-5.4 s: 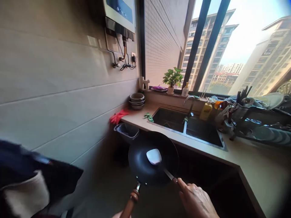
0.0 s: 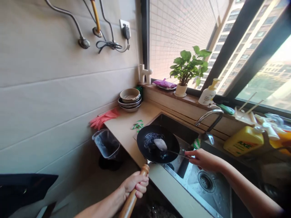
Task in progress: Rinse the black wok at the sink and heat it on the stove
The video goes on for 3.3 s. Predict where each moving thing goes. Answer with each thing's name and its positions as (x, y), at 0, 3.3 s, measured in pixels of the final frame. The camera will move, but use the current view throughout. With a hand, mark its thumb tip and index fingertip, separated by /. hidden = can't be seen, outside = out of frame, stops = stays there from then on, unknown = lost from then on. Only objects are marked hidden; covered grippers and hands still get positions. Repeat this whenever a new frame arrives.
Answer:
metal spatula with wooden handle: (175, 153) (103, 139)
green striped cloth: (137, 125) (129, 129)
right hand: (191, 160)/(185, 161) (128, 132)/(132, 128)

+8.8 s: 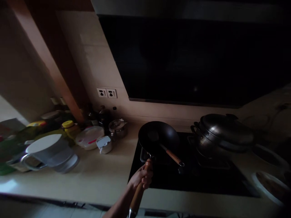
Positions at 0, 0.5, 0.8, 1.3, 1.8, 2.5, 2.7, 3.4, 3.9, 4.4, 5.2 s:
left hand: (152, 173)/(150, 167) (160, 173)/(158, 169) (151, 164)/(157, 167) (154, 188)/(157, 178) (143, 179)/(154, 178) (135, 182)/(136, 184) stops

